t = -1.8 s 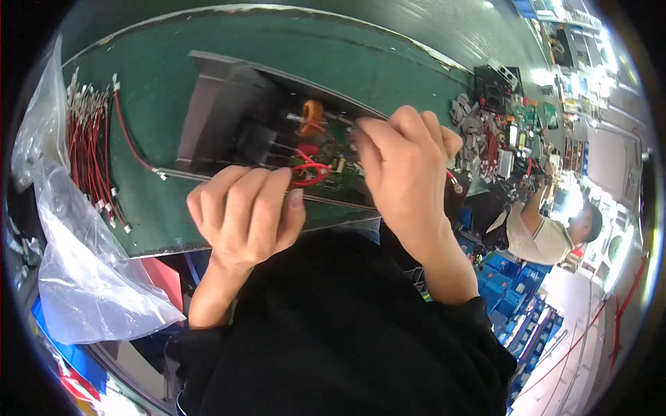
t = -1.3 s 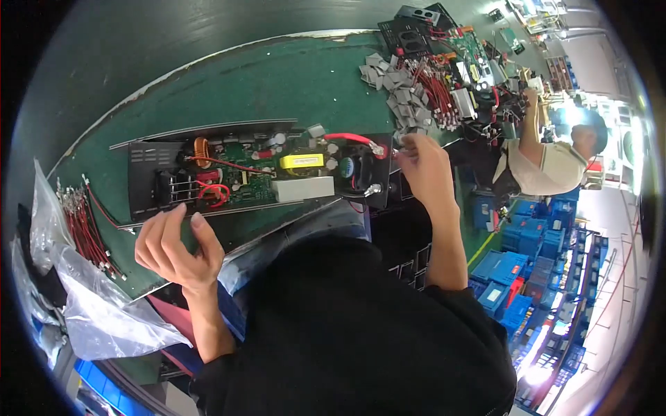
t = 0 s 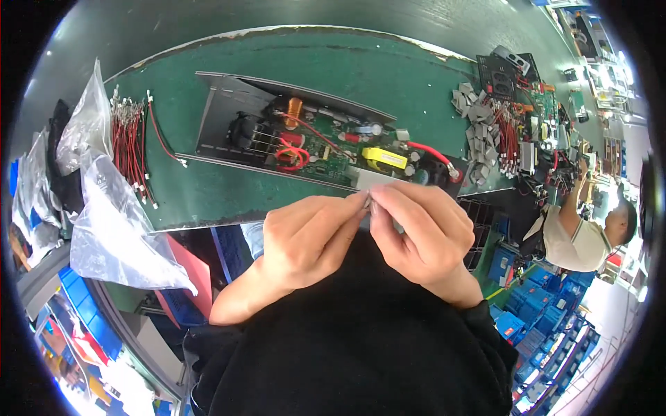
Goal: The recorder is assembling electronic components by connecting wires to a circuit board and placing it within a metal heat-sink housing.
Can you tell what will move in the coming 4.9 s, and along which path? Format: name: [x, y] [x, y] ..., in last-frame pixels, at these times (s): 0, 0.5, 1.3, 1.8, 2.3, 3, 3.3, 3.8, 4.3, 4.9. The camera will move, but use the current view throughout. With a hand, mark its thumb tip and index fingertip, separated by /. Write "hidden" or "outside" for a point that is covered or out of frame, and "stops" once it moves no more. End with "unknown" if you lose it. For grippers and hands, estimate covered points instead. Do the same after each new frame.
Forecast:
metal housing with circuit board inside: [323, 140] [320, 144] [329, 145] [336, 148] [347, 59] outside outside outside outside hidden
small gray insulating pad: [367, 202] [359, 125] hidden hidden hidden hidden hidden hidden hidden hidden
left hand: [352, 211]/[360, 193] [281, 156]/[280, 139] [287, 165]/[290, 159] [287, 191]/[234, 163] [315, 65]/[314, 67] [279, 164]/[273, 153] [276, 166]/[270, 156] outside/[270, 14] outside/[253, 5] [276, 185]/[267, 167]
right hand: [383, 198]/[381, 185] [378, 138]/[370, 133] [379, 139]/[376, 130] [468, 164]/[465, 158] [407, 154]/[396, 155] [374, 13]/[357, 27] outside/[391, 0] [388, 50]/[392, 40] outside outside

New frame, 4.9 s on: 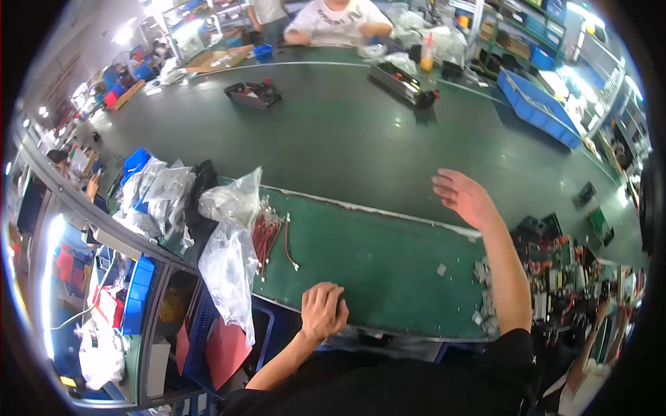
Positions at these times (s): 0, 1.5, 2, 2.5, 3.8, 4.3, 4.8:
gray ribbed heat-sink housing: hidden hidden [470, 373] [458, 377] [459, 379] [451, 378] [453, 383]
left hand: [343, 302]/[342, 289] [386, 310]/[386, 296] [406, 314]/[408, 302] [406, 276]/[405, 251] [384, 290]/[384, 271] [387, 140]/[354, 102] [375, 292]/[367, 261]
right hand: [460, 180]/[444, 171] [446, 353]/[439, 360] [470, 381]/[465, 379] [479, 385]/[478, 380] [481, 383]/[486, 378] [471, 385]/[475, 380] [467, 392]/[470, 388]

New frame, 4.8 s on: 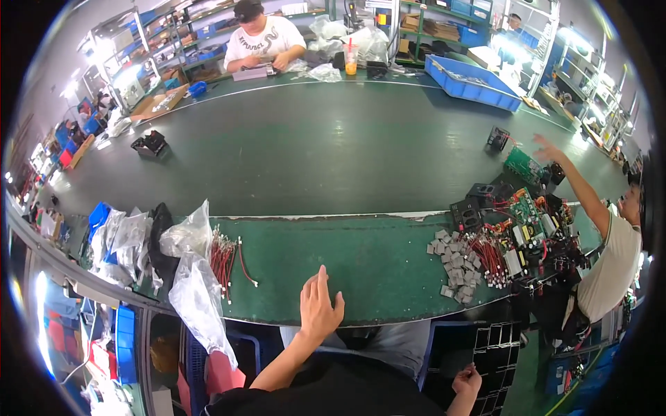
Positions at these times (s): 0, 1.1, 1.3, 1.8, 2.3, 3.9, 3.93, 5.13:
gray ribbed heat-sink housing: [456, 363] [466, 314] [362, 277] [342, 262] [346, 264] [348, 280] stops
left hand: [339, 294]/[322, 266] [380, 332]/[391, 325] [341, 297]/[335, 295] [331, 261]/[323, 258] [343, 278]/[332, 261] [339, 287]/[328, 292] stops
right hand: [473, 368]/[474, 363] [441, 364]/[452, 352] [386, 336]/[394, 312] [364, 319]/[383, 295] [374, 320]/[396, 295] [362, 340]/[375, 305] [364, 341]/[376, 305] [371, 333]/[378, 307]

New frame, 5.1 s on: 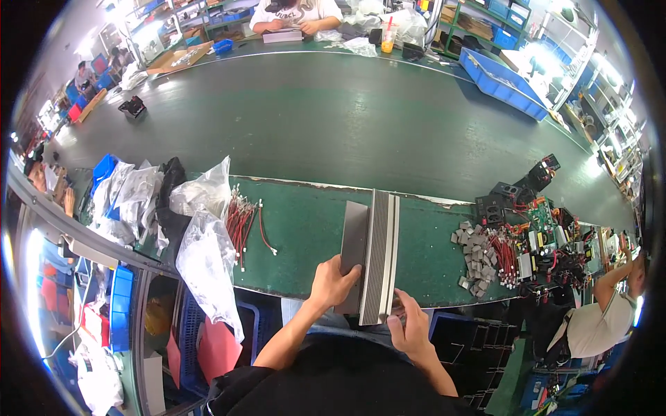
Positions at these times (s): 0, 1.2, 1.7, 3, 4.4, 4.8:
gray ribbed heat-sink housing: [370, 257] [353, 232] [380, 266] [379, 267] [374, 237] [360, 248]
left hand: [359, 265]/[346, 268] [347, 250]/[343, 245] [361, 274]/[347, 272] [353, 271]/[344, 271] [393, 261]/[384, 258] [352, 262]/[349, 252]
right hand: [388, 316]/[399, 290] [403, 320]/[422, 300] [401, 326]/[414, 305] [397, 319]/[406, 293] [438, 324]/[449, 313] [465, 288]/[474, 273]

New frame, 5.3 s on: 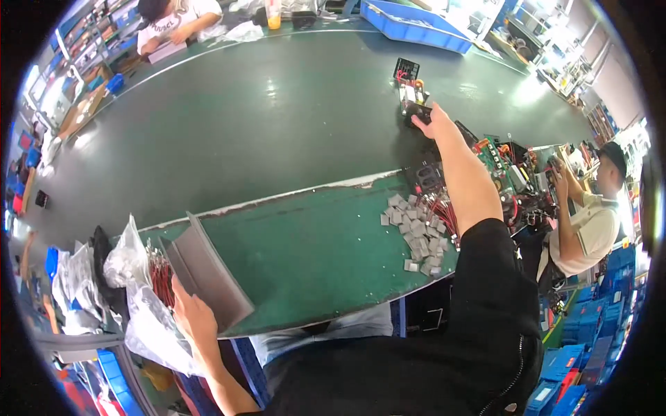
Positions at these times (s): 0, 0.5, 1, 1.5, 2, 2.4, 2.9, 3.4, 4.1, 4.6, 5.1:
gray ribbed heat-sink housing: [208, 276] [186, 286] [199, 289] [248, 275] [256, 285] [258, 284] [260, 284] [257, 285] [237, 290] stops
green circuit board with black end panels: [412, 94] [358, 101] [311, 215] [336, 280] [331, 272] [339, 284] [344, 289] [353, 279] [348, 370] [388, 339] [386, 339]
left hand: [194, 298]/[173, 274] [169, 306]/[160, 295] [190, 309]/[168, 292] [208, 282]/[178, 282] [215, 289]/[184, 278] [233, 291]/[186, 288] [229, 295]/[191, 292] [225, 296]/[190, 293] [235, 351]/[255, 286] [329, 324]/[336, 257] [330, 334]/[316, 266]
right hand: [424, 102]/[419, 107] [367, 121]/[365, 124] [349, 248]/[340, 247] [405, 304]/[392, 305] [393, 298]/[371, 300] [401, 310]/[387, 297] [398, 313]/[393, 292] [417, 311]/[406, 281] [439, 342]/[406, 314] [448, 343]/[427, 314] [429, 346]/[406, 318]

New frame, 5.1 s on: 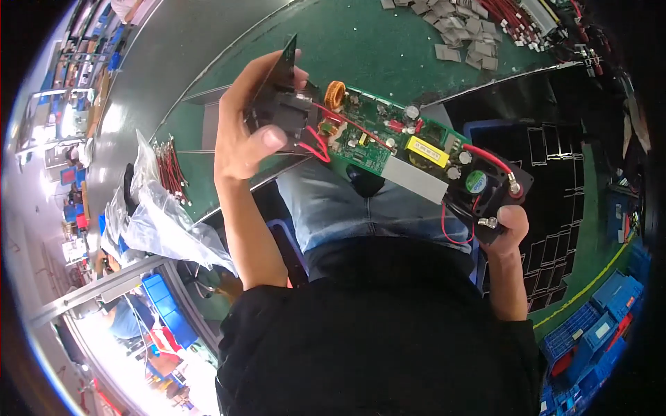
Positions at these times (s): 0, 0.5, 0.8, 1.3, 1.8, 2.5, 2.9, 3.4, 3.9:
gray ribbed heat-sink housing: [213, 123] [213, 123] [213, 123] [213, 123] [213, 123] [213, 123] [213, 123] [213, 123] [249, 136]
green circuit board with black end panels: [393, 144] [389, 148] [389, 145] [381, 151] [383, 152] [384, 143] [386, 145] [368, 139] [363, 123]
left hand: [285, 136]/[292, 56] [246, 148]/[279, 65] [228, 156]/[276, 62] [201, 219]/[258, 76] [210, 186]/[255, 78] [219, 207]/[267, 74] [229, 170]/[265, 72] [236, 139]/[239, 82] [194, 144]/[191, 147]
right hand: [507, 209]/[472, 156] [499, 216]/[467, 163] [504, 213]/[473, 156] [504, 197]/[468, 149] [507, 198]/[480, 158] [513, 192]/[484, 143] [511, 205]/[481, 156] [502, 174]/[470, 132] [477, 114]/[457, 111]

